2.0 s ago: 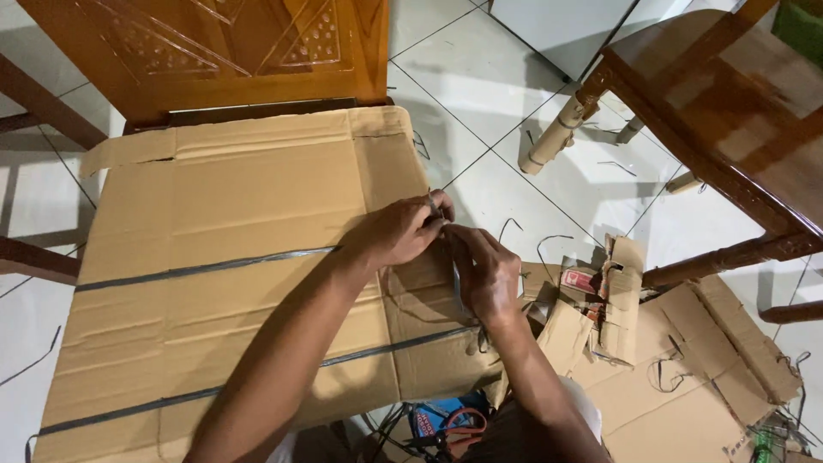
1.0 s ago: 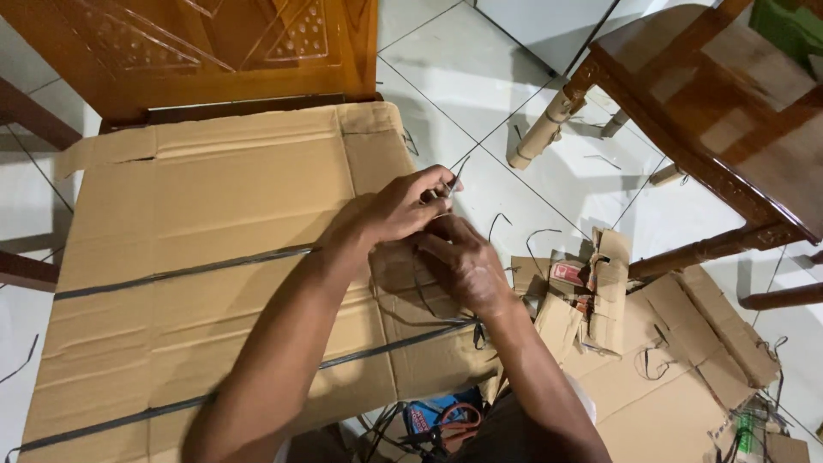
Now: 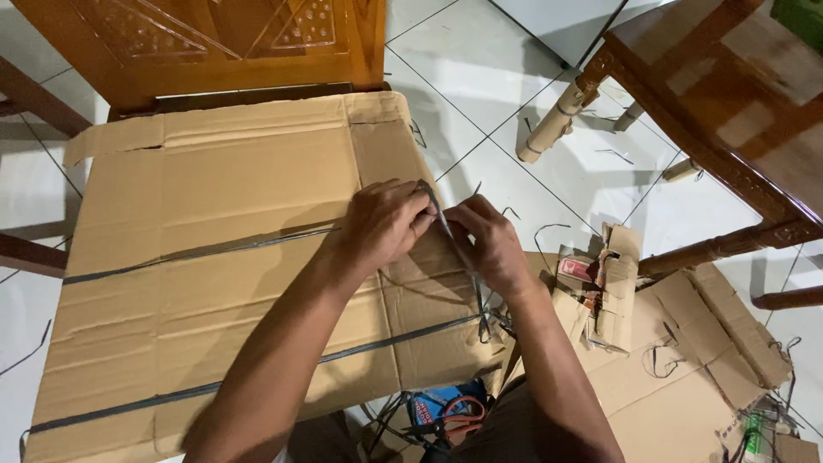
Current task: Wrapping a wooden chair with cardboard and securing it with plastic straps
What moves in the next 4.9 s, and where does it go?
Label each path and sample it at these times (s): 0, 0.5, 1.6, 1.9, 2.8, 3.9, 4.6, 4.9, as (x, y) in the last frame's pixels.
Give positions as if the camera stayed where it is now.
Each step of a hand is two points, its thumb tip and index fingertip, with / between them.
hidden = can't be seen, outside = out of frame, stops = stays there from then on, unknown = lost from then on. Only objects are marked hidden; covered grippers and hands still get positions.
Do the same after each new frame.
dark plastic strap with a knot: (309, 233) (306, 242) stops
left hand: (429, 215)/(423, 214) (438, 227)/(418, 235) (428, 194)/(414, 199) (446, 227)/(436, 214) (446, 212)/(434, 233) (455, 209)/(439, 234) (475, 218)/(459, 245) (463, 207)/(458, 231)
right hand: (448, 225)/(439, 217) (454, 218)/(444, 232) (447, 216)/(440, 232) (446, 212)/(438, 224) (452, 221)/(452, 232) (477, 181)/(480, 205) (467, 180)/(472, 203) (465, 182)/(472, 206)

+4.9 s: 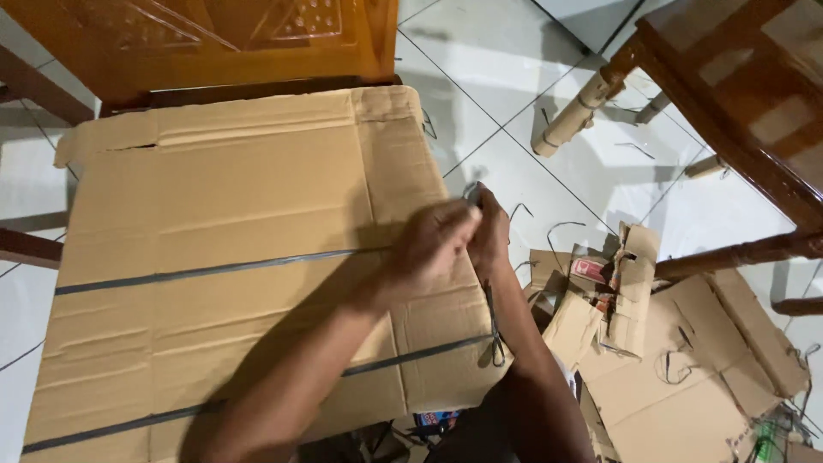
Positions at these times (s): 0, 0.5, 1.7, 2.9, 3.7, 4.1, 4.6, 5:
left hand: (481, 220)/(473, 245) (461, 238)/(444, 238) (460, 231)/(449, 229) (455, 232)/(447, 232) (453, 229)/(445, 231) (452, 232)/(451, 233) (465, 234)/(455, 235) (458, 244)/(448, 240)
right hand: (480, 185)/(487, 211) (476, 185)/(481, 207) (472, 226)/(470, 227) (475, 223)/(475, 221) (469, 230)/(460, 240) (472, 233)/(466, 234) (471, 228)/(469, 235) (473, 225)/(473, 225)

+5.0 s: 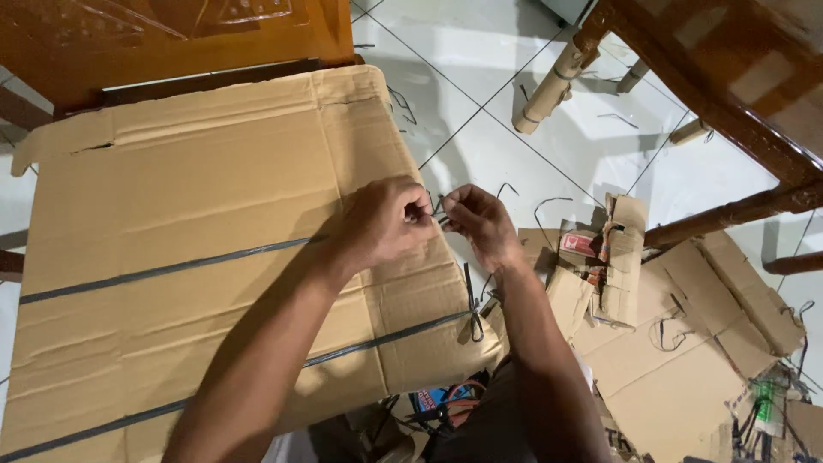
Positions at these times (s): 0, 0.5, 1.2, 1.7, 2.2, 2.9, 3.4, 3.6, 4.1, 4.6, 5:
dark plastic strap with a knot: (285, 244) (284, 244) (286, 243) (280, 245) (279, 246) (286, 244) (311, 237) (318, 233) (340, 222) (298, 237) (296, 240)
red-handled scissors: (454, 404) (454, 404) (454, 404) (454, 404) (454, 404) (454, 404) (454, 404) (454, 404) (447, 399) (506, 384) (523, 278)
left hand: (429, 222)/(419, 219) (433, 217)/(423, 213) (440, 211)/(431, 212) (441, 211)/(433, 216) (440, 208)/(434, 216) (457, 212)/(458, 202) (466, 223)/(463, 228) (464, 226)/(460, 231) (465, 221)/(465, 226) (456, 175)/(458, 161) (464, 172)/(456, 164)
right hand: (446, 203)/(448, 204) (444, 221)/(443, 220) (490, 177)/(476, 193) (469, 162)/(469, 189) (469, 162)/(471, 188) (543, 196)/(525, 213) (547, 247)/(544, 254) (491, 310)/(494, 322) (440, 409)/(448, 382) (500, 389)/(503, 386) (517, 311)/(519, 292)

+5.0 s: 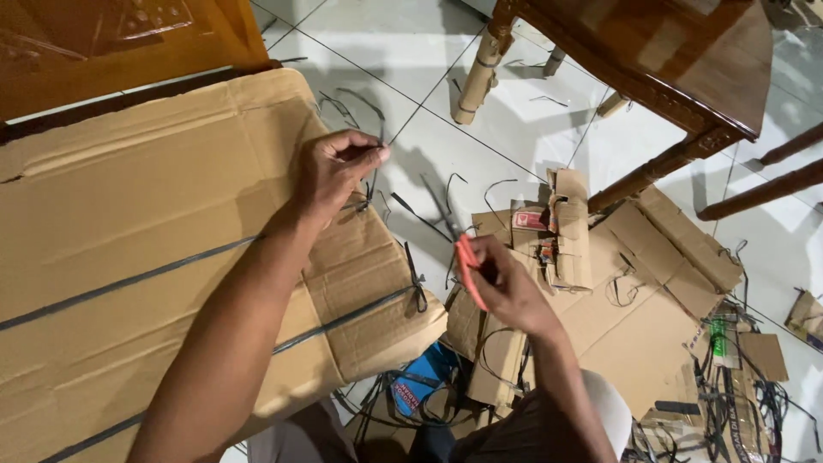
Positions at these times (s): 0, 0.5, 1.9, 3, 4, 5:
red-handled scissors: (462, 247) (417, 230) (421, 229) (419, 363) (417, 355) (417, 355)
short dark plastic strap piece: hidden hidden hidden (484, 262) (477, 266) (532, 365)
left hand: (387, 153)/(379, 148) (389, 170)/(387, 155) (396, 165)/(392, 150) (453, 255)/(441, 263) (441, 269)/(448, 262) (329, 365)/(336, 341)
right hand: (465, 281)/(465, 263) (423, 259)/(433, 242) (427, 255)/(437, 246) (435, 326)/(438, 314) (488, 267)/(489, 255) (407, 334)/(427, 286)

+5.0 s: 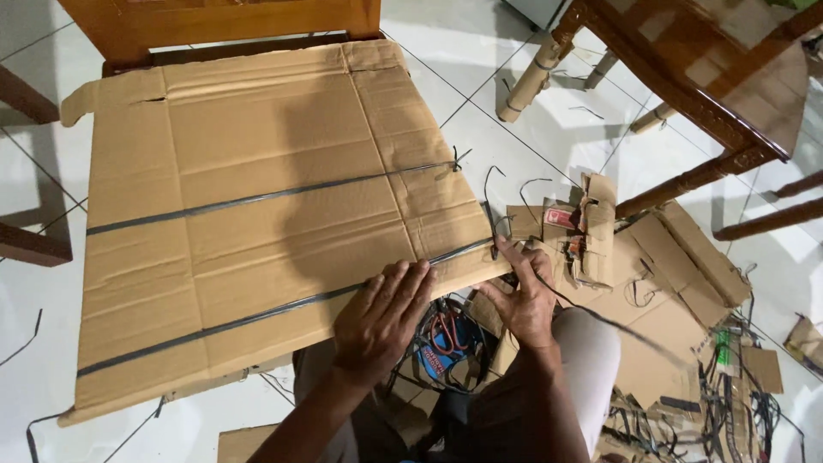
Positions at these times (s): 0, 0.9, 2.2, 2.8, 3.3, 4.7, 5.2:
short dark plastic strap piece: (594, 315) (575, 428) hidden hidden hidden hidden hidden
long dark plastic strap: hidden hidden (568, 451) (528, 439) outside (585, 444) (541, 431)
left hand: (420, 293)/(434, 270) (420, 294)/(434, 278) outside outside outside (587, 442)/(584, 437) (540, 391)/(545, 374)
right hand: (475, 283)/(503, 241) (547, 443)/(550, 424) outside outside outside outside (574, 460)/(569, 454)

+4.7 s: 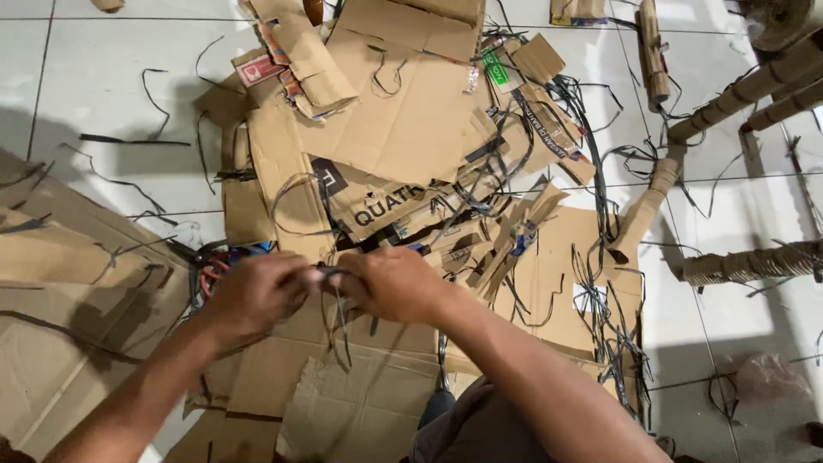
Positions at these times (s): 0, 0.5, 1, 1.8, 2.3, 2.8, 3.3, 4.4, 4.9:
long dark plastic strap: (324, 274) (273, 302) (226, 341) outside outside outside outside (19, 425) (59, 369)
left hand: (309, 273)/(317, 268) (205, 271)/(212, 247) (129, 339)/(138, 322) outside outside outside outside (43, 411)/(69, 399) outside
right hand: (347, 286)/(344, 279) (282, 307)/(296, 301) (254, 309)/(252, 283) outside outside outside outside (10, 428)/(14, 413) (214, 294)/(190, 294)

